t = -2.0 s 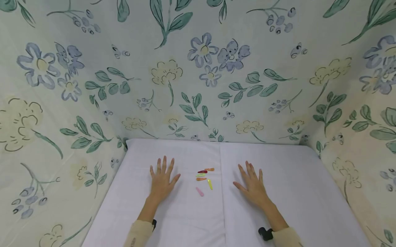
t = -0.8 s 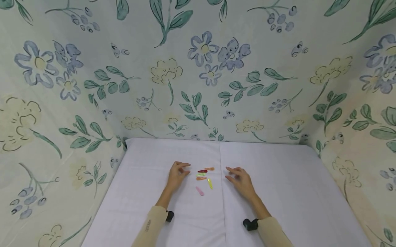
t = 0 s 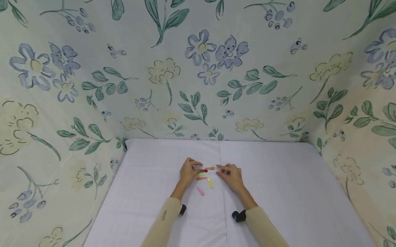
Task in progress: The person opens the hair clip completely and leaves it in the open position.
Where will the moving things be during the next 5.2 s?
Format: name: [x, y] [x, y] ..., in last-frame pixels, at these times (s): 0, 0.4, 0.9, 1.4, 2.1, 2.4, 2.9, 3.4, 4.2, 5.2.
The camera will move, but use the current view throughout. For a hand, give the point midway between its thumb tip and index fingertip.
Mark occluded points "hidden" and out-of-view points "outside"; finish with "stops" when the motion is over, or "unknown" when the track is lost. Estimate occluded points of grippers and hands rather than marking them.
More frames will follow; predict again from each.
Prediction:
right hand: [220, 170] [218, 169] [217, 169] [216, 170] [216, 169] [217, 170] [216, 172] [216, 170] [214, 169] [212, 167]

